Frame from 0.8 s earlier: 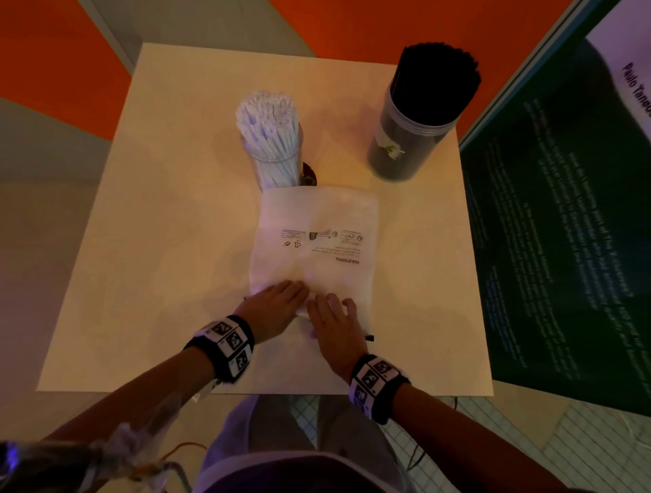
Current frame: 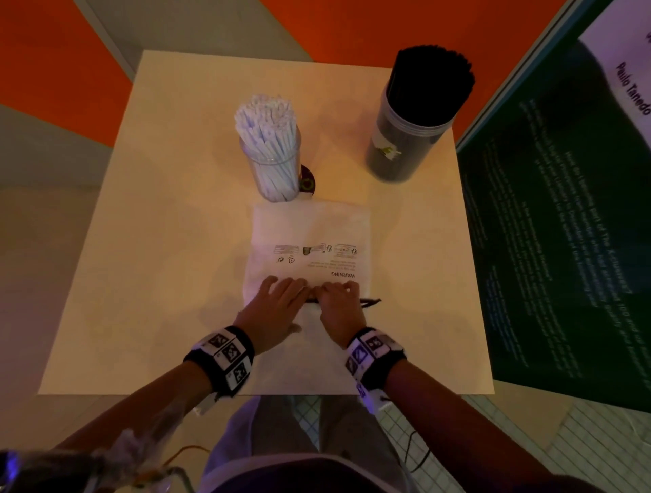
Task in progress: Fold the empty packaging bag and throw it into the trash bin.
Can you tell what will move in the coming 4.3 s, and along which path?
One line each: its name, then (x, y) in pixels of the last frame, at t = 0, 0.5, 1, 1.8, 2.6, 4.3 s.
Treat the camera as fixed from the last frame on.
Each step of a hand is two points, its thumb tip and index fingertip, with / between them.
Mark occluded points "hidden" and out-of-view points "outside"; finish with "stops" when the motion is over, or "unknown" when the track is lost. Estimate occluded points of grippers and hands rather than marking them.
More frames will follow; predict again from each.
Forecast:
white plastic packaging bag: (308, 256) (300, 262) (300, 273) (297, 302) (287, 300) hidden
left hand: (290, 336)/(295, 297) (291, 305)/(301, 284) (279, 300)/(294, 283) (277, 333)/(287, 304) (279, 300)/(277, 295) unknown
right hand: (323, 300)/(313, 296) (319, 309)/(306, 296) (311, 317)/(306, 299) (312, 308)/(306, 294) (293, 299)/(296, 298) unknown

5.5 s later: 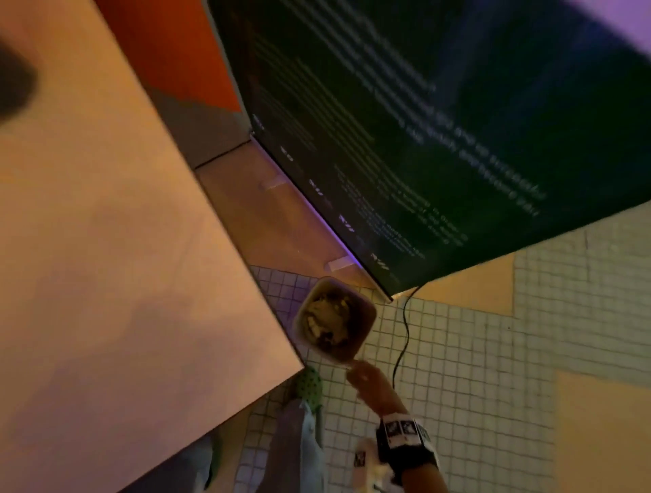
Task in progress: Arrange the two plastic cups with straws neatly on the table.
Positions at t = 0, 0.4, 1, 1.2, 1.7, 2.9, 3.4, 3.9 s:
large cup of black straws: (13, 81) (13, 81) (13, 81) (13, 81) (17, 26) outside outside outside

